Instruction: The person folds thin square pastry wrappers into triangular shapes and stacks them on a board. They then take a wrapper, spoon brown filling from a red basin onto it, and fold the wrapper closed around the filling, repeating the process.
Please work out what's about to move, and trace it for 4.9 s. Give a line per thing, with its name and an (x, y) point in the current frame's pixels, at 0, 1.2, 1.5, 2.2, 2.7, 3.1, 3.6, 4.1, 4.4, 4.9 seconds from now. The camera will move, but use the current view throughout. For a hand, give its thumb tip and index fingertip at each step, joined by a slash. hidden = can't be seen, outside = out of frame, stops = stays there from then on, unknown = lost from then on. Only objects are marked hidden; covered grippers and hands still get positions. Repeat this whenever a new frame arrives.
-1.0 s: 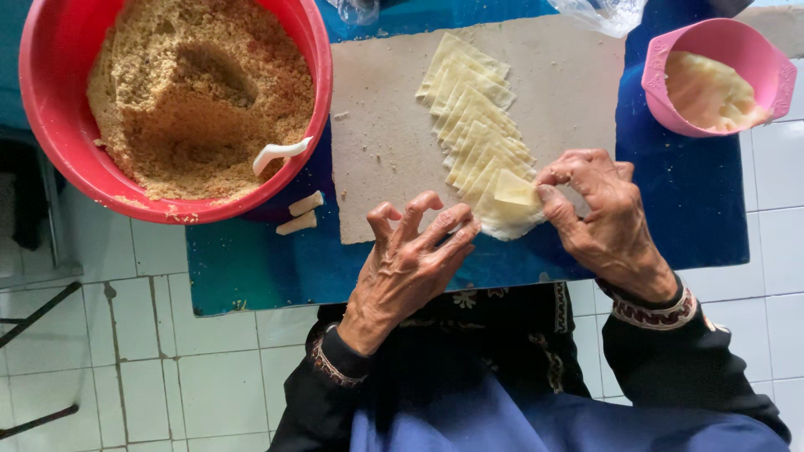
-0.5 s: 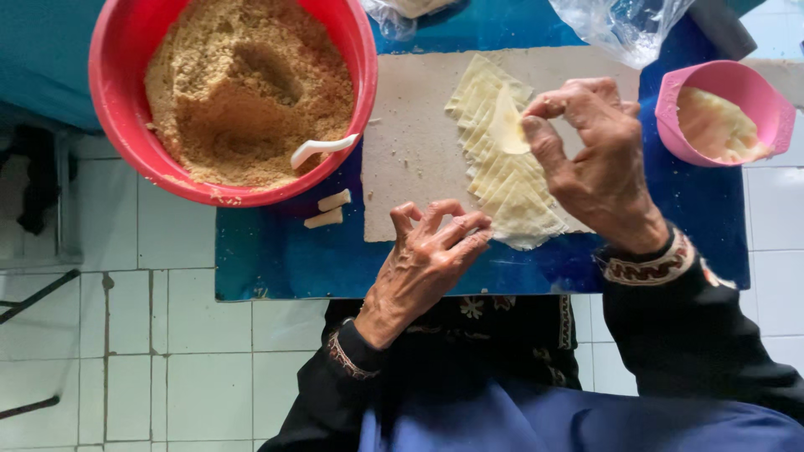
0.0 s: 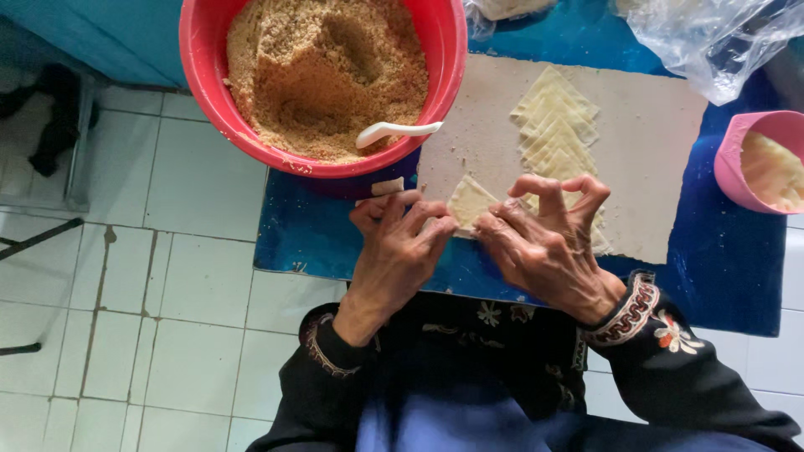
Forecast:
white plastic spoon: (394, 131) (343, 90) (334, 97) (421, 88) (444, 88) (487, 115) (504, 199) (501, 211) (512, 156) (374, 115)
left hand: (446, 230)/(450, 222) (444, 225)/(435, 200) (445, 227)/(434, 200) (445, 230)/(431, 201) (447, 231)/(433, 201) (446, 236)/(431, 200) (446, 235)/(439, 206) (448, 236)/(442, 210) (449, 237)/(444, 211) (453, 240)/(453, 212)
right hand: (484, 231)/(480, 218) (355, 89)/(345, 74) (323, 90)/(360, 88) (423, 71)/(428, 73) (452, 71)/(460, 75) (499, 107)/(498, 105) (516, 208)/(516, 191) (516, 213)/(512, 203) (526, 170)/(522, 151) (500, 182)/(500, 173)

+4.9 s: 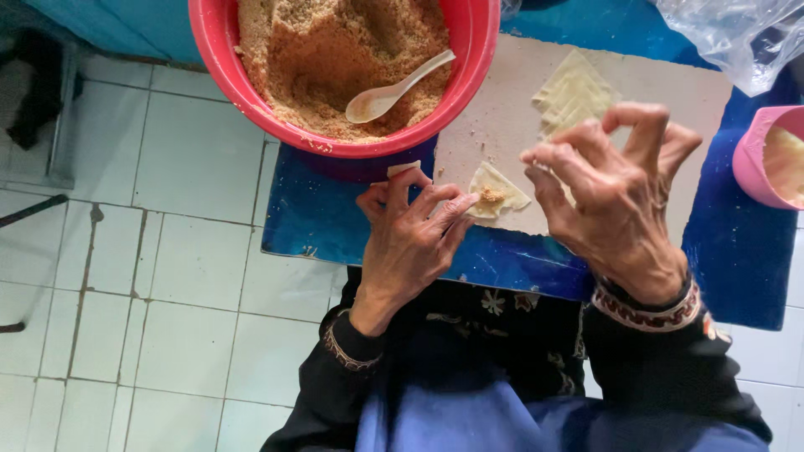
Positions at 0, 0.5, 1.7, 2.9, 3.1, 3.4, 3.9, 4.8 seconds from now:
thin square pastry wrapper: (494, 193) (492, 195) (486, 184) (488, 181) (485, 176) (488, 179) (487, 179) (485, 170)
left hand: (469, 225)/(472, 196) (478, 213)/(480, 179) (476, 221)/(482, 192) (478, 196)/(482, 183) (480, 198)/(480, 185) (481, 197)/(483, 183) (478, 200)/(483, 184) (473, 188)/(485, 164)
right hand: (525, 167)/(526, 157) (524, 202)/(531, 195) (502, 212)/(491, 195) (495, 195)/(499, 176) (498, 189)/(498, 178) (498, 195)/(495, 184) (495, 195)/(499, 180) (515, 185)/(496, 171)

